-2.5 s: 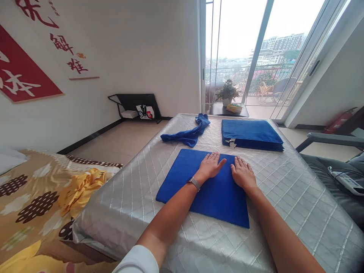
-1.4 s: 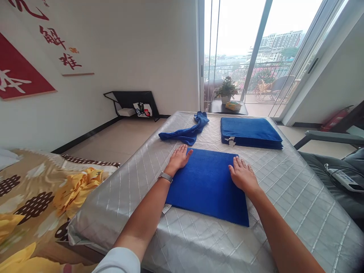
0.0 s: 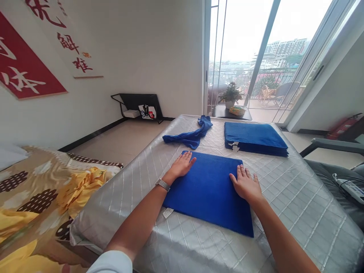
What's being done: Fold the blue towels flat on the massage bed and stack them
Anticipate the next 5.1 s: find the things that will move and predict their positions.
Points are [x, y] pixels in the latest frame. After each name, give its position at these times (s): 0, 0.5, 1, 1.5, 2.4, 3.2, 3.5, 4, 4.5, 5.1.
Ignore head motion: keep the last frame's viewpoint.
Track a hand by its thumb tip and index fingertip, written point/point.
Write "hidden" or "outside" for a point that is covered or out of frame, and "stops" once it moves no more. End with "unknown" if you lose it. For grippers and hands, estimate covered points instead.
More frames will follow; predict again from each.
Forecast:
left hand: [195, 160]/[192, 154] [194, 159]/[189, 152] [194, 156]/[190, 150] [238, 179]/[234, 167] [193, 163]/[187, 156] [193, 163]/[187, 155] [195, 163]/[189, 155] [251, 186]/[246, 173] [204, 174]/[199, 163] [193, 171]/[189, 161]

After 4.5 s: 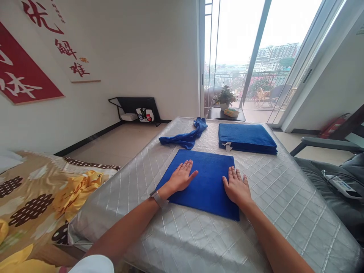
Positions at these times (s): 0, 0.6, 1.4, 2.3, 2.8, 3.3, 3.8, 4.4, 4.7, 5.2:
left hand: [197, 173]/[194, 163] [187, 170]/[184, 160] [233, 188]/[229, 174] [180, 175]/[176, 164] [183, 176]/[179, 164] [239, 195]/[237, 178] [188, 181]/[186, 169] [192, 184]/[189, 169] [235, 203]/[234, 183] [190, 191]/[189, 176]

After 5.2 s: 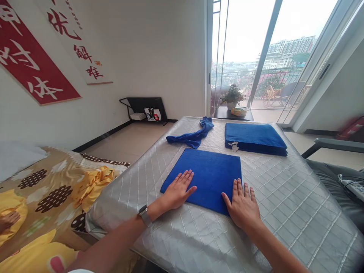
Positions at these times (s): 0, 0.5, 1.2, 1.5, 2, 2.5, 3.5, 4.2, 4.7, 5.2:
left hand: [195, 189]/[195, 174] [183, 187]/[181, 172] [238, 208]/[236, 187] [211, 203]/[214, 184] [182, 190]/[179, 173] [182, 191]/[179, 173] [227, 188]/[227, 173] [187, 171]/[183, 160] [187, 171]/[182, 160] [223, 180]/[219, 166]
right hand: [224, 194]/[236, 181] [221, 199]/[235, 183] [230, 206]/[234, 187] [220, 203]/[235, 186] [220, 203]/[236, 187] [223, 181]/[236, 171] [227, 183]/[236, 172] [225, 182]/[236, 172] [227, 172]/[236, 164] [228, 173]/[236, 164]

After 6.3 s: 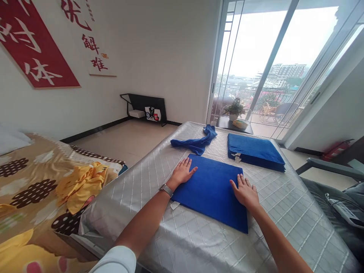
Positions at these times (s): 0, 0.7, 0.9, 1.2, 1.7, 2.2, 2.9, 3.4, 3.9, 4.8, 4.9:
left hand: [197, 167]/[192, 159] [198, 167]/[192, 158] [215, 176]/[211, 166] [245, 177]/[241, 169] [213, 165]/[208, 158] [199, 160]/[192, 154] [199, 160]/[192, 154] [218, 173]/[215, 165] [238, 174]/[236, 167] [198, 162]/[194, 155] [199, 162]/[194, 155]
right hand: [232, 180]/[239, 174] [232, 173]/[238, 168] [232, 173]/[238, 168] [234, 177]/[236, 168] [233, 173]/[238, 168] [233, 174]/[238, 168] [232, 177]/[239, 171] [232, 178]/[238, 172] [232, 179]/[237, 171] [231, 182]/[239, 176] [230, 183]/[239, 176]

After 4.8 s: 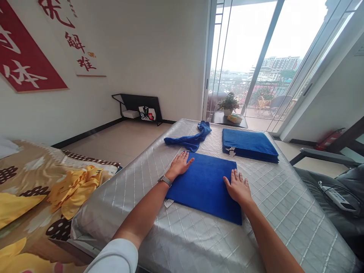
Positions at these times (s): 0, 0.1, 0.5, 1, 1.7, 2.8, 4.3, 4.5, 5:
left hand: [193, 159]/[188, 153] [193, 159]/[189, 152] [232, 181]/[230, 171] [202, 167]/[198, 159] [189, 165]/[183, 158] [216, 184]/[213, 172] [217, 203]/[218, 186] [193, 197]/[193, 181] unknown
right hand: [225, 177]/[233, 170] [225, 177]/[233, 170] [227, 180]/[232, 171] [225, 178]/[232, 170] [225, 180]/[233, 172] [225, 186]/[232, 177] [225, 202]/[233, 189] [225, 202]/[233, 189] [224, 211]/[232, 196]

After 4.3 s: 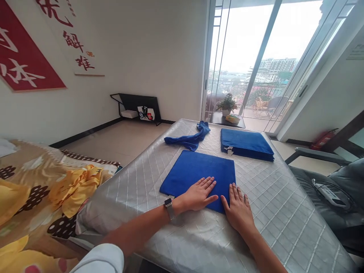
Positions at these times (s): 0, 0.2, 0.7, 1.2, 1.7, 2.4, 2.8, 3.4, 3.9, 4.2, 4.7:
left hand: [216, 198]/[217, 182] [193, 193]/[193, 178] unknown
right hand: [223, 197]/[230, 185] [223, 197]/[230, 185] [222, 206]/[230, 193] [224, 211]/[229, 197] [227, 211]/[230, 197] [227, 207]/[230, 194] [225, 176]/[224, 177] [219, 196]/[218, 198] [217, 210]/[213, 208] [216, 206]/[214, 207] [213, 197]/[213, 196]

